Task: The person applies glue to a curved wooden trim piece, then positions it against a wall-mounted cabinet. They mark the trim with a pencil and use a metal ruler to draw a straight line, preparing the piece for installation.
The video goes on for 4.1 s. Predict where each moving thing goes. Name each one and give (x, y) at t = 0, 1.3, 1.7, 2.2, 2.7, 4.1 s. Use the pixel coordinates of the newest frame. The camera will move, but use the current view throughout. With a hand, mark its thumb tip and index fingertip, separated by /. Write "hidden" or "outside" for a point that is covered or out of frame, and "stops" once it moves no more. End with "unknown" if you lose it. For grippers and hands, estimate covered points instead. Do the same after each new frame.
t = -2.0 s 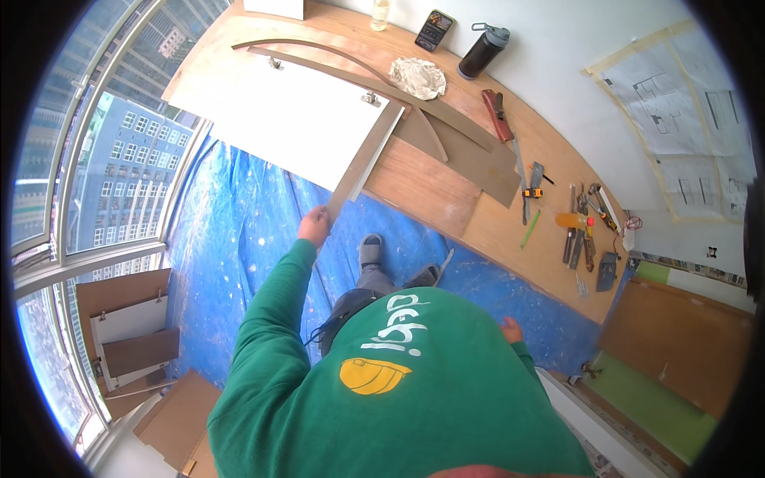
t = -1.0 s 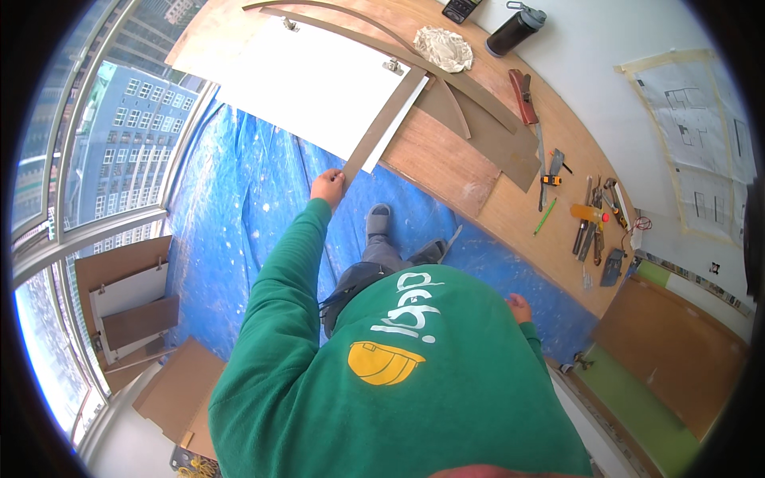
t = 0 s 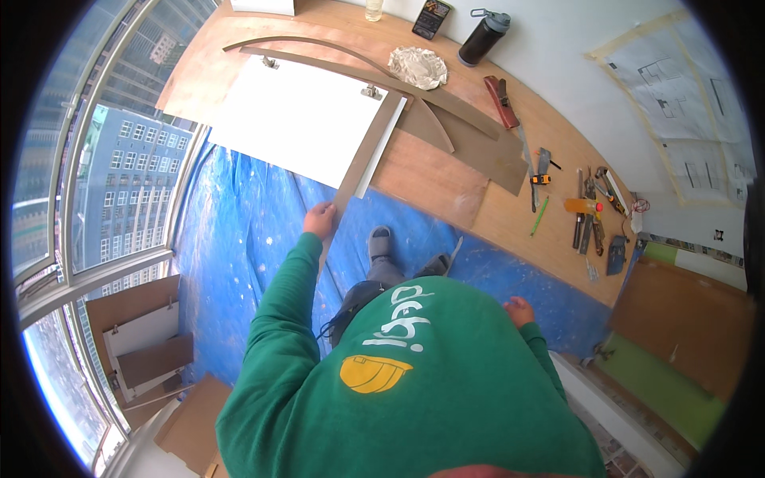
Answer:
brown laminate trim strip: (361, 159) (471, 144) (501, 222) (503, 219) (491, 206) (535, 246)
left hand: (331, 206)/(331, 204) (417, 198)/(429, 183) (423, 221)/(444, 214) (440, 226)/(453, 219) (447, 241)/(452, 230) (510, 238)/(513, 237)
right hand: (502, 303)/(508, 298) (494, 287)/(497, 295) (492, 289)/(490, 293) (507, 267)/(504, 274) (517, 227)/(519, 232) (571, 249)/(583, 244)

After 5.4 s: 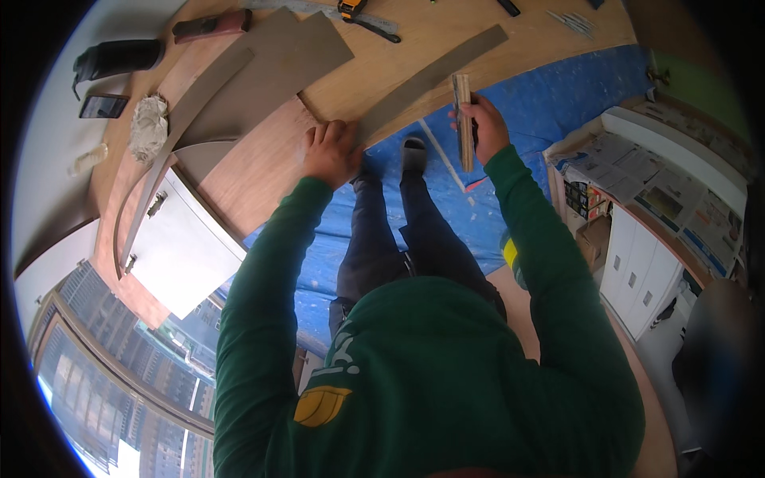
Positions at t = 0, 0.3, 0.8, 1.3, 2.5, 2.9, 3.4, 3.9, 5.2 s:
brown laminate trim strip: (388, 108) (391, 107) (389, 107) (385, 113) (399, 109) (403, 102) (402, 101) (397, 107) (388, 111)
dark sanding block with wooden core: (464, 122) (481, 126) (415, 113) (414, 104) (445, 87) (500, 60) (463, 77) (421, 101) (415, 99)
left hand: (360, 149)/(352, 120) (366, 140)/(363, 112) (365, 138)/(372, 121) stops
right hand: (465, 102)/(456, 95) (474, 99)/(475, 87) (403, 126)/(396, 102) (407, 115)/(406, 89) (467, 67)/(476, 49) (489, 51)/(499, 42) (454, 77)/(467, 60) (417, 107)/(425, 81) (430, 97)/(436, 72)

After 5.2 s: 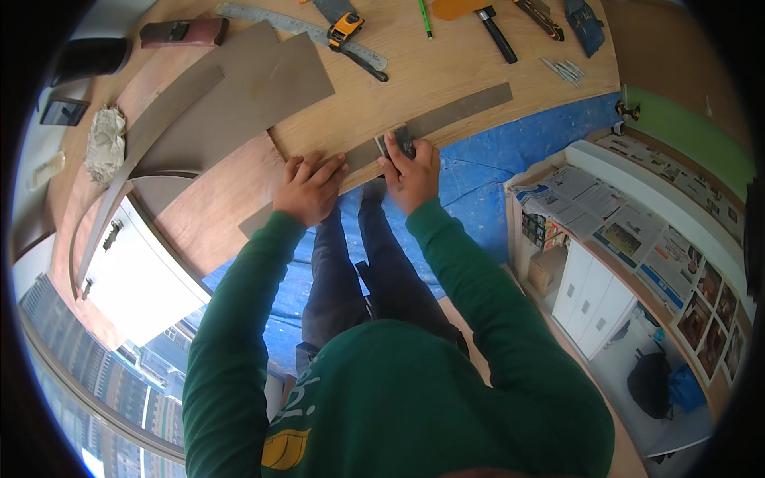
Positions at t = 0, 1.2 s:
dark sanding block with wooden core: (399, 148) (537, 103)
right hand: (412, 140)/(423, 115) (532, 82)/(544, 73)

